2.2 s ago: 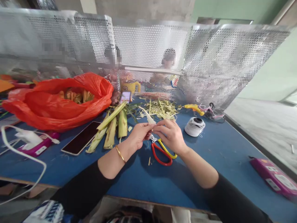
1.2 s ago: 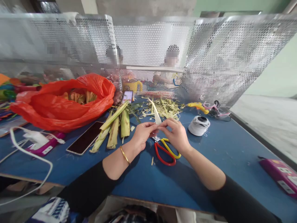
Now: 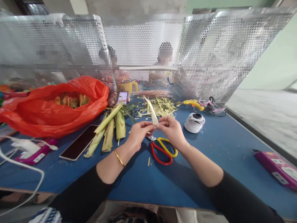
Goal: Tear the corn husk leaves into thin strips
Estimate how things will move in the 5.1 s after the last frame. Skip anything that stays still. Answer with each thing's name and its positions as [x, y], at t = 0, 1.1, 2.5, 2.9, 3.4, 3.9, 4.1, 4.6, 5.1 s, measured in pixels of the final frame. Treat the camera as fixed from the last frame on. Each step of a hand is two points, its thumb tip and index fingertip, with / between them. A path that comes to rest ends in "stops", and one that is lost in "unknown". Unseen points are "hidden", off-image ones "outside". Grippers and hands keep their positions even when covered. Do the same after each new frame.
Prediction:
right hand: [156, 125]/[159, 122] [156, 125]/[154, 128] [157, 126]/[155, 127] [156, 126]/[155, 129] [156, 124]/[157, 127] [156, 125]/[158, 125] [155, 125]/[156, 126] stops

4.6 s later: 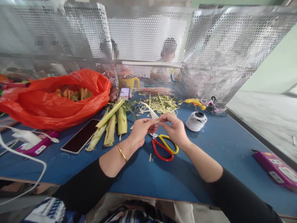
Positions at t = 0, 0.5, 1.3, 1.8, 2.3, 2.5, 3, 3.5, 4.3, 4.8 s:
right hand: [159, 122]/[159, 123] [159, 122]/[159, 125] [160, 121]/[165, 118] [159, 122]/[158, 125] [160, 121]/[160, 124] [160, 122]/[161, 124] [160, 122]/[161, 123] [160, 121]/[158, 124] [161, 121]/[161, 123] [159, 121]/[159, 123]

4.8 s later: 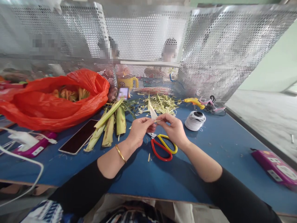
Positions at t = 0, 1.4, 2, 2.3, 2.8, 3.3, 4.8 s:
pale corn husk piece: [153, 115] [156, 119] [160, 114] [161, 118] [156, 114] stops
right hand: [158, 121]/[157, 122] [161, 121]/[158, 124] [159, 117]/[162, 122] [160, 122]/[162, 126] [169, 119]/[165, 115] [159, 121]/[156, 122] [160, 120]/[160, 122]

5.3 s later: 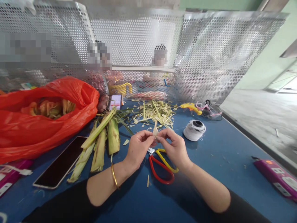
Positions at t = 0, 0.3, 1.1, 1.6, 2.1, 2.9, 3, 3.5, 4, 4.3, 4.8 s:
pale corn husk piece: [155, 131] [156, 132] [155, 132] [156, 132] [153, 132] [157, 132] [157, 132] [157, 132] [156, 135] [154, 138] [141, 130]
red and yellow scissors: [161, 163] [161, 163] [161, 163] [161, 163] [161, 163] [161, 163] [161, 163] [161, 163] [161, 163] [161, 163] [156, 159]
left hand: [156, 137]/[156, 139] [157, 137]/[156, 139] [156, 136]/[155, 139] [158, 138]/[156, 140] [156, 135]/[155, 138] [157, 135]/[157, 137] [157, 135]/[156, 137] [159, 136]/[155, 136] [157, 138]/[154, 139] [156, 141]/[153, 142] [142, 130]/[141, 132]
right hand: [158, 137]/[158, 140] [159, 136]/[159, 139] [157, 137]/[159, 139] [158, 136]/[160, 139] [156, 137]/[157, 138] [158, 135]/[160, 132] [158, 135]/[159, 132] [157, 137]/[160, 130] [155, 140]/[158, 135] [154, 142]/[156, 136] [165, 165]/[157, 154]

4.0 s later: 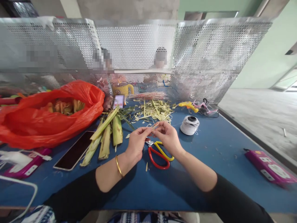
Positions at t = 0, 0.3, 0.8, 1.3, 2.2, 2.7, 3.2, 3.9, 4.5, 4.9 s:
pale corn husk piece: [153, 127] [152, 129] [141, 123] [136, 121] [135, 119] [136, 123] [136, 122] [138, 122] [150, 134] [150, 135]
red and yellow scissors: [158, 152] [158, 152] [154, 149] [160, 130] [155, 135] [155, 135] [155, 136] [156, 140] [156, 133] [156, 133]
left hand: [154, 129]/[152, 130] [153, 131]/[150, 133] [141, 123]/[141, 125] [136, 121]/[136, 122] [135, 121]/[135, 121] [138, 124]/[138, 125] [138, 124]/[138, 124] [139, 121]/[137, 124] [151, 133]/[149, 133] [151, 134]/[149, 135]
right hand: [152, 130]/[155, 127] [152, 133]/[153, 128] [162, 154]/[155, 146] [157, 137]/[153, 127] [150, 144]/[150, 130] [150, 140]/[150, 131] [150, 138]/[150, 132] [152, 143]/[152, 137] [146, 137]/[152, 129] [147, 136]/[152, 129]

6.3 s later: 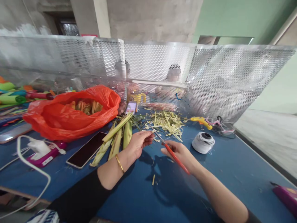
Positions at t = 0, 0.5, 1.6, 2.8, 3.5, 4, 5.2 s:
pale corn husk piece: [153, 131] [153, 133] [163, 146] [164, 151] [172, 158] [163, 148] [160, 143]
red and yellow scissors: [168, 148] [169, 150] [167, 176] [167, 176] [167, 176] [167, 176] [213, 216]
white thread spool: [203, 142] [203, 142] [203, 142] [203, 142] [203, 142] [193, 149] [204, 154]
left hand: [154, 132]/[153, 133] [152, 133]/[153, 135] [166, 148]/[163, 147] [167, 151]/[164, 154] [173, 156]/[175, 160] [165, 148]/[163, 150] [160, 144]/[159, 145]
right hand: [159, 151]/[164, 153] [159, 150]/[166, 156] [163, 147]/[163, 149] [187, 145]/[185, 147] [165, 178]/[165, 179] [189, 138]/[203, 137] [200, 212]/[194, 196]

